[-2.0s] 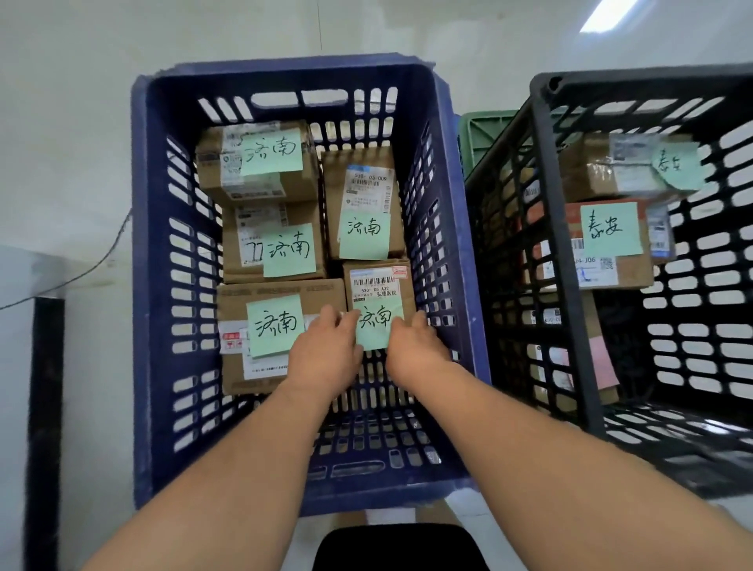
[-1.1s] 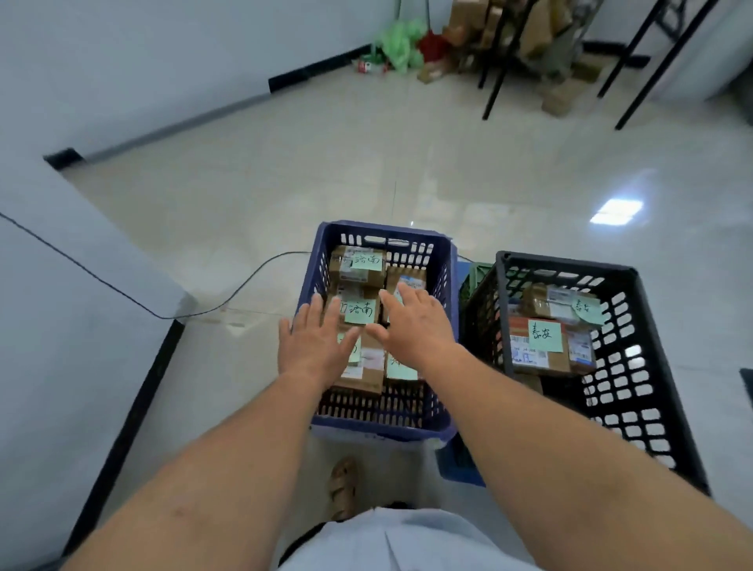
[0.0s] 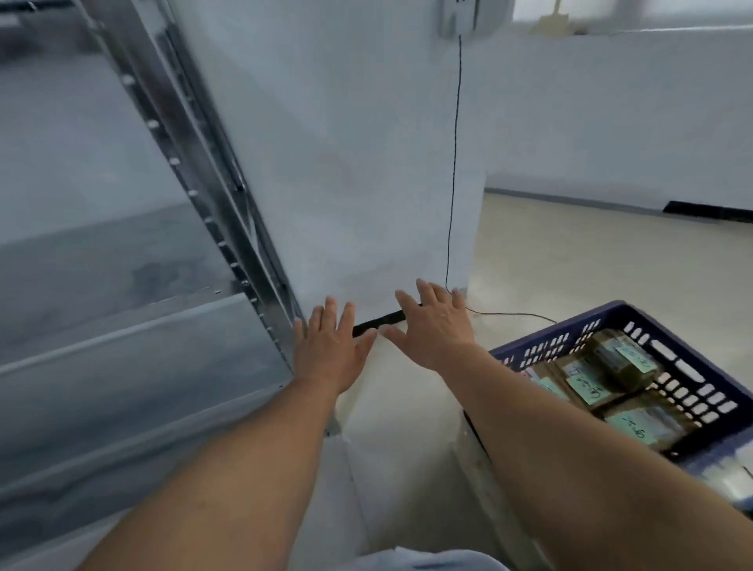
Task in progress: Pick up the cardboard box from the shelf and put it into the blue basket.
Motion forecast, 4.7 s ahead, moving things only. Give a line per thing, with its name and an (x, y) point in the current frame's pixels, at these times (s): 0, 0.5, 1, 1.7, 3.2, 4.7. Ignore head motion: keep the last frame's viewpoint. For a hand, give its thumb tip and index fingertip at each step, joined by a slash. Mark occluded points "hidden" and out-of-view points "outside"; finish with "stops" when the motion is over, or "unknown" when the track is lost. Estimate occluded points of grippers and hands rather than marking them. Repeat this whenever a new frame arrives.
left hand: (372, 326)/(348, 297) (90, 366)/(67, 334) outside outside outside outside
right hand: (381, 322)/(399, 284) (101, 372)/(120, 315) outside outside outside outside

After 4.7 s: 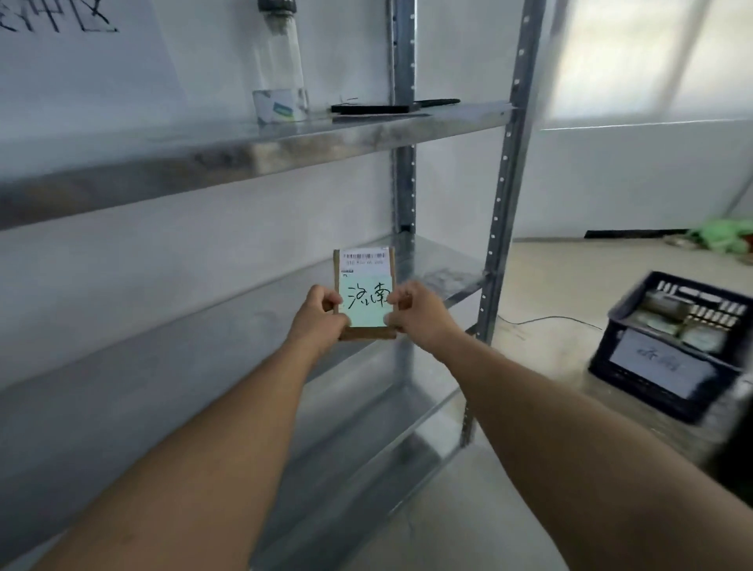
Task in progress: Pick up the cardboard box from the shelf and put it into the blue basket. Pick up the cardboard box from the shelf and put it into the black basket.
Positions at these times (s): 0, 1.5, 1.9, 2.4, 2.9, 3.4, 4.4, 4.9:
small cardboard box with green 济南 note: (365, 292) (696, 272) (708, 287) (699, 312) (690, 327) (707, 323) stops
left hand: (344, 320)/(341, 301) (683, 287)/(685, 255) (688, 300)/(698, 271) (689, 317)/(687, 296) (679, 327)/(683, 310) (700, 327)/(707, 310) (694, 310)/(697, 306) (686, 284)/(671, 268)
right hand: (386, 319)/(389, 303) (708, 294)/(721, 270) (724, 305)/(731, 284) (718, 325)/(715, 314) (702, 338)/(699, 335) (726, 334)/(722, 330) (718, 319)/(717, 316) (698, 287)/(698, 276)

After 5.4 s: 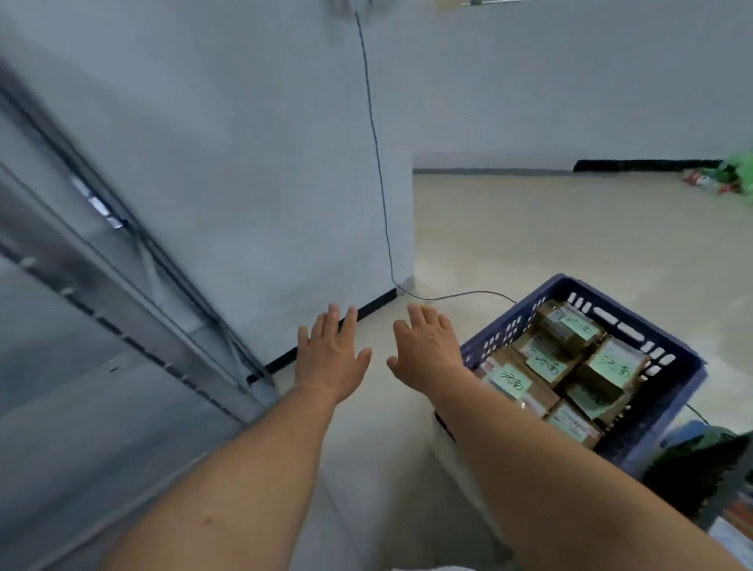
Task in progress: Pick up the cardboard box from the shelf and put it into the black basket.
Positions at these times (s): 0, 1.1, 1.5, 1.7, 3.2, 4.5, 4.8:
left hand: (367, 341)/(349, 299) outside unknown
right hand: (385, 353)/(396, 322) outside outside unknown

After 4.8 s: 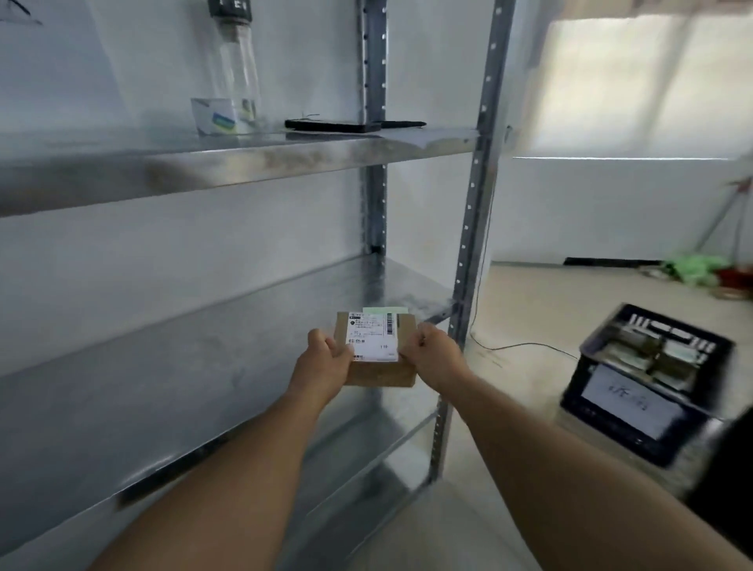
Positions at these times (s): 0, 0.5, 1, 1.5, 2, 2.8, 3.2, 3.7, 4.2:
small taped cardboard box with green 泰安 note: (375, 347) (477, 342) (530, 307) (610, 318) outside outside outside outside outside
left hand: (347, 343)/(332, 346) (455, 342)/(449, 319) (502, 303)/(502, 279) (588, 325)/(588, 298) outside outside outside outside outside
right hand: (410, 342)/(407, 352) (502, 334)/(525, 309) (551, 321)/(559, 309) (632, 337)/(642, 322) outside outside outside outside outside

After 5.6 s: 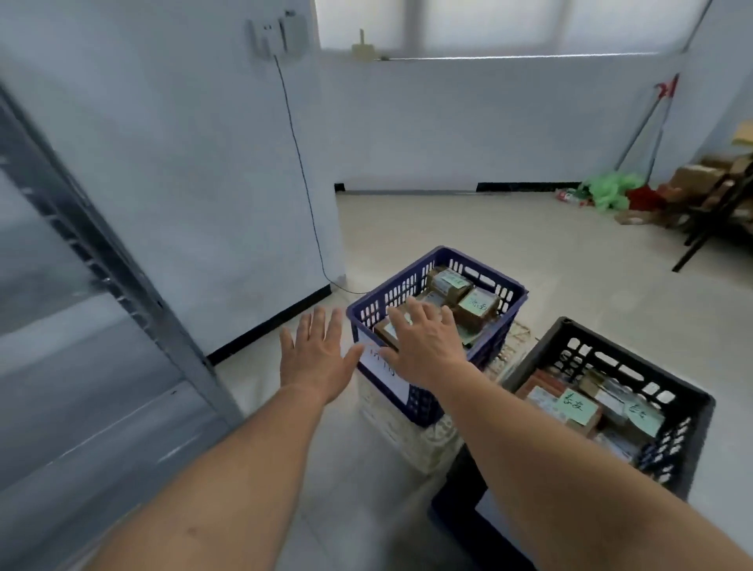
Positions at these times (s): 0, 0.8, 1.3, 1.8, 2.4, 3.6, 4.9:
left hand: (359, 336)/(335, 300) outside outside outside unknown
right hand: (377, 344)/(389, 300) outside outside outside unknown

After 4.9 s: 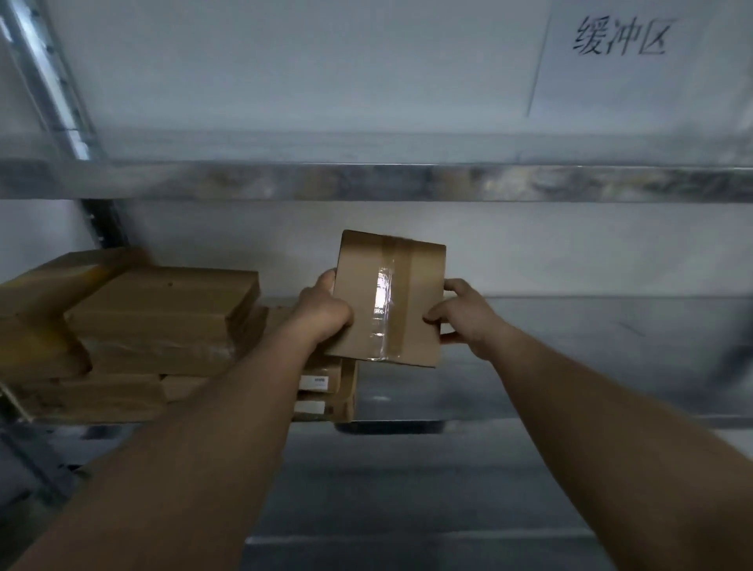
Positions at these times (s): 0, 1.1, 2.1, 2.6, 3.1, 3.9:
larger printed cardboard box with green 泰安 note: (387, 298) outside outside outside hidden hidden
left hand: (351, 313)/(340, 271) outside/(726, 361) outside outside outside unknown
right hand: (427, 315)/(428, 291) outside outside outside unknown

